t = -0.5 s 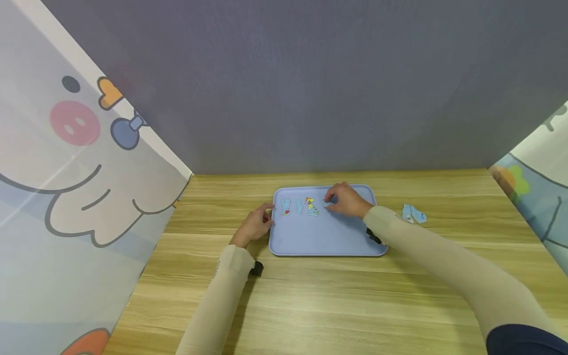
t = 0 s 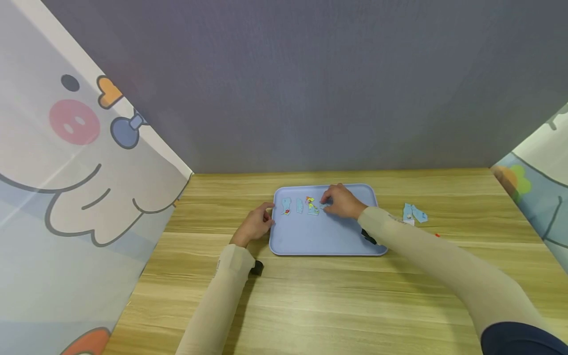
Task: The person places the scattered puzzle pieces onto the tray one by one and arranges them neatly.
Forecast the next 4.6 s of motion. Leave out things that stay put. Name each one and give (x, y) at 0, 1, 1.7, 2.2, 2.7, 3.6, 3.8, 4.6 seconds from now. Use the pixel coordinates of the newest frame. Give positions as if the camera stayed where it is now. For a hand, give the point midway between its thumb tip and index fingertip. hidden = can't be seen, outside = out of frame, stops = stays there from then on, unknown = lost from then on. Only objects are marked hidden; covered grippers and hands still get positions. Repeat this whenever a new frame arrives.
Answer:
right hand: (324, 210) (341, 204) (378, 206) (404, 218) (415, 220) (413, 216) (412, 216) (407, 208)

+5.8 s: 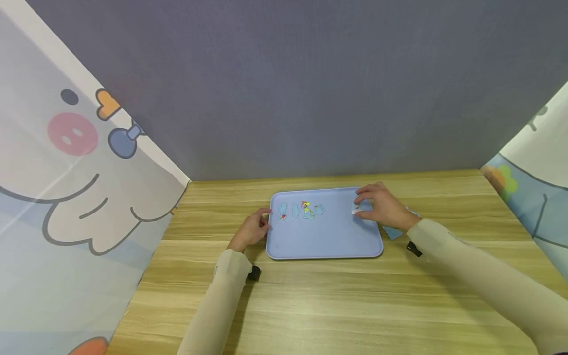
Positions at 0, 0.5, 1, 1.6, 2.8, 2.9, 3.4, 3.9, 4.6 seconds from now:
blue puzzle piece with white end: (357, 208) (344, 208) (334, 206) (333, 210) stops
right hand: (358, 212) (345, 212) (335, 209) (333, 213) (357, 209) (361, 209) (376, 215) (391, 226) (392, 236)

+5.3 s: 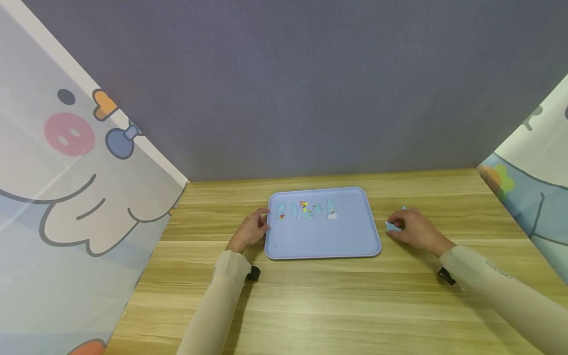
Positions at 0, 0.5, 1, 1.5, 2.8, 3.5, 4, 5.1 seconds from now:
triangular light blue puzzle piece: (392, 227) (393, 229) (391, 228) (392, 222) (377, 211) (351, 207) stops
right hand: (393, 233) (392, 234) (391, 232) (392, 226) (376, 215) (350, 215) (348, 215) (389, 207)

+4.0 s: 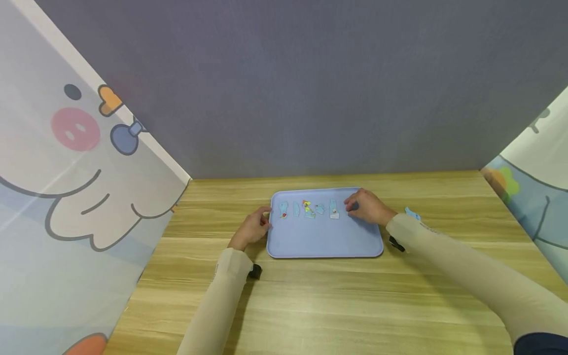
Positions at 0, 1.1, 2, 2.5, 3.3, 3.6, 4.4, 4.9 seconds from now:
oblong patterned blue puzzle piece: (414, 214) hidden (414, 218) (413, 217) (408, 215) (398, 209) (364, 209) (342, 211)
right hand: (351, 215) (392, 208) (416, 222) (416, 222) (409, 220) (401, 213) (363, 214) (341, 217)

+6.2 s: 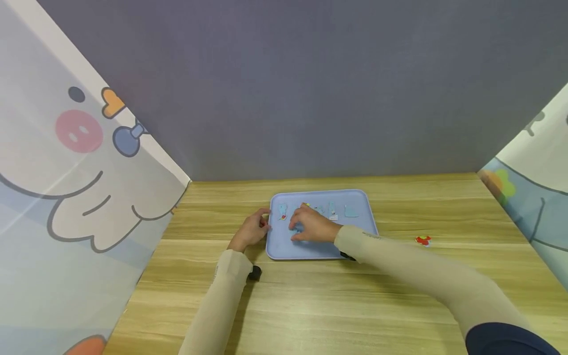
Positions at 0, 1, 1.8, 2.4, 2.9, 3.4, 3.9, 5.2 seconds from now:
right hand: (290, 239) (281, 244) (294, 230) (334, 226) (353, 225) (396, 226) (416, 236) (428, 245)

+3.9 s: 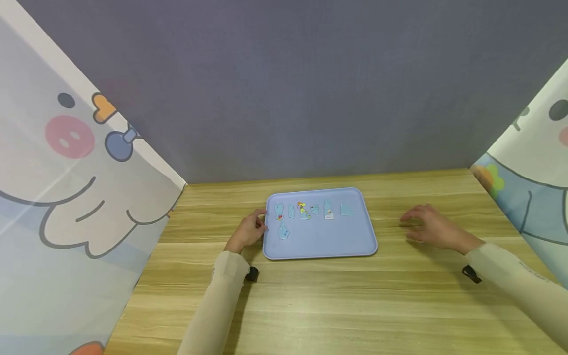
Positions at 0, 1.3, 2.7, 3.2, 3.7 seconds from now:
red crab puzzle piece: hidden (417, 235) (387, 209) (365, 207) (335, 212)
right hand: (410, 232) (421, 241) (396, 214) (372, 211) (340, 218)

